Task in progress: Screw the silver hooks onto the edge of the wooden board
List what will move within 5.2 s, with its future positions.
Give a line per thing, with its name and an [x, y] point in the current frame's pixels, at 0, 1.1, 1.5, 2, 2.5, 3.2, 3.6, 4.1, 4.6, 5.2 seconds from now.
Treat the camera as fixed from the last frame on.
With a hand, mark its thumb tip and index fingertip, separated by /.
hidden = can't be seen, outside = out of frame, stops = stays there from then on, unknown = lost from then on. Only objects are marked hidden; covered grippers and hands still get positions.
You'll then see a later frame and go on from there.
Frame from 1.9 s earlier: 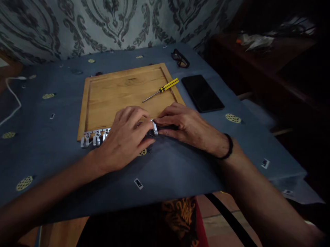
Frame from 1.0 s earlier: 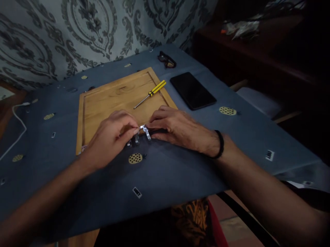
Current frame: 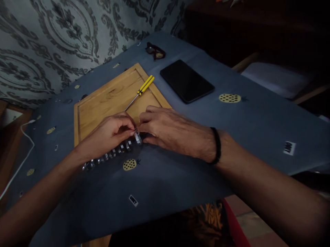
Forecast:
left hand: [135, 131]/[134, 134] [135, 129]/[132, 134] [142, 147]/[134, 132] [142, 144]/[134, 136] [142, 142]/[135, 135] [142, 143]/[135, 135] [142, 143]/[135, 134] [132, 152]/[125, 138] [133, 148]/[126, 141] [136, 150]/[124, 141]

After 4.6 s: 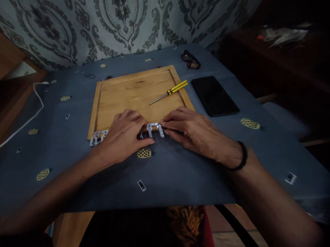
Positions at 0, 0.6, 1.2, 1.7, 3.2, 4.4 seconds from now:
yellow and black screwdriver: [170, 92] [170, 92] [170, 92] [170, 92] [194, 72] [193, 95]
left hand: [151, 139]/[147, 130] [154, 142]/[145, 130] [161, 141]/[155, 128] [162, 138]/[156, 128] [160, 137]/[155, 129] [161, 135]/[159, 127]
right hand: [163, 130]/[161, 132] [163, 130]/[160, 132] [163, 131]/[160, 131] [164, 131]/[160, 131] [203, 57]/[203, 58] [194, 73]/[198, 89]

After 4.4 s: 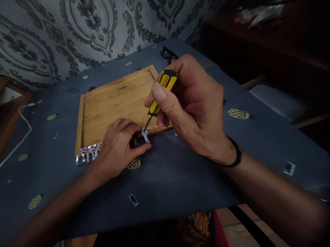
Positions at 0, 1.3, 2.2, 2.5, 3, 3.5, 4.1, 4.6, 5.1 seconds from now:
yellow and black screwdriver: [156, 103] [119, 117] [132, 117] [144, 114] [146, 113] [141, 114] [117, 112] [121, 114] [130, 105]
right hand: [138, 86]/[159, 96] [103, 120]/[135, 109] [124, 119]/[139, 114] [125, 115]/[155, 111] [122, 112]/[156, 106] [124, 114]/[151, 109] [98, 123]/[124, 108] [94, 121]/[122, 108] [95, 105]/[141, 102]

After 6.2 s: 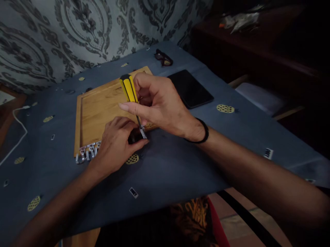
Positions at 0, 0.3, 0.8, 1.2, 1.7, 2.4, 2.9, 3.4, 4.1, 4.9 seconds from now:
yellow and black screwdriver: [133, 102] [132, 102] [132, 105] [135, 105] [136, 106] [140, 101] [141, 99] [139, 102] [146, 99] [142, 103]
right hand: [117, 102]/[138, 102] [116, 104]/[136, 104] [106, 113]/[140, 103] [107, 108]/[140, 104] [104, 108]/[143, 106] [110, 88]/[142, 101] [111, 88]/[144, 99] [111, 98]/[139, 104] [111, 92]/[154, 96] [113, 104]/[146, 101]

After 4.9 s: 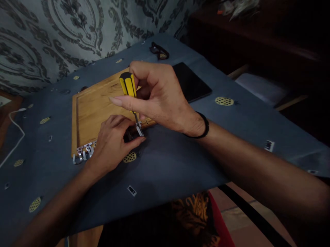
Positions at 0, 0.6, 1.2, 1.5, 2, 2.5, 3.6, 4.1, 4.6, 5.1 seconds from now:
yellow and black screwdriver: [131, 98] [132, 89] [127, 95] [127, 97] [122, 98] [127, 85] [127, 99] [132, 91] [130, 96] [127, 97]
right hand: [96, 101]/[138, 96] [106, 75]/[145, 88] [100, 85]/[140, 94] [101, 93]/[137, 97] [99, 105]/[135, 98] [98, 79]/[146, 86] [100, 101]/[144, 97] [107, 85]/[148, 90] [105, 97]/[143, 95] [96, 108]/[134, 99]

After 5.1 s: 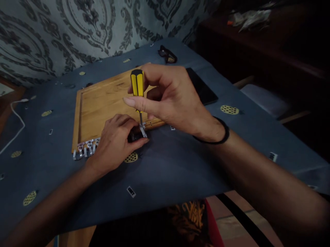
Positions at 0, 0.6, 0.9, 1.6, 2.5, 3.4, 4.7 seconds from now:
yellow and black screwdriver: [139, 97] [140, 98] [141, 99] [152, 82] [145, 96] [143, 98] [143, 98]
right hand: [110, 105]/[144, 99] [114, 110]/[141, 105] [114, 103]/[148, 104] [124, 66]/[159, 88] [119, 80]/[151, 99] [117, 101]/[150, 102] [112, 99]/[143, 103]

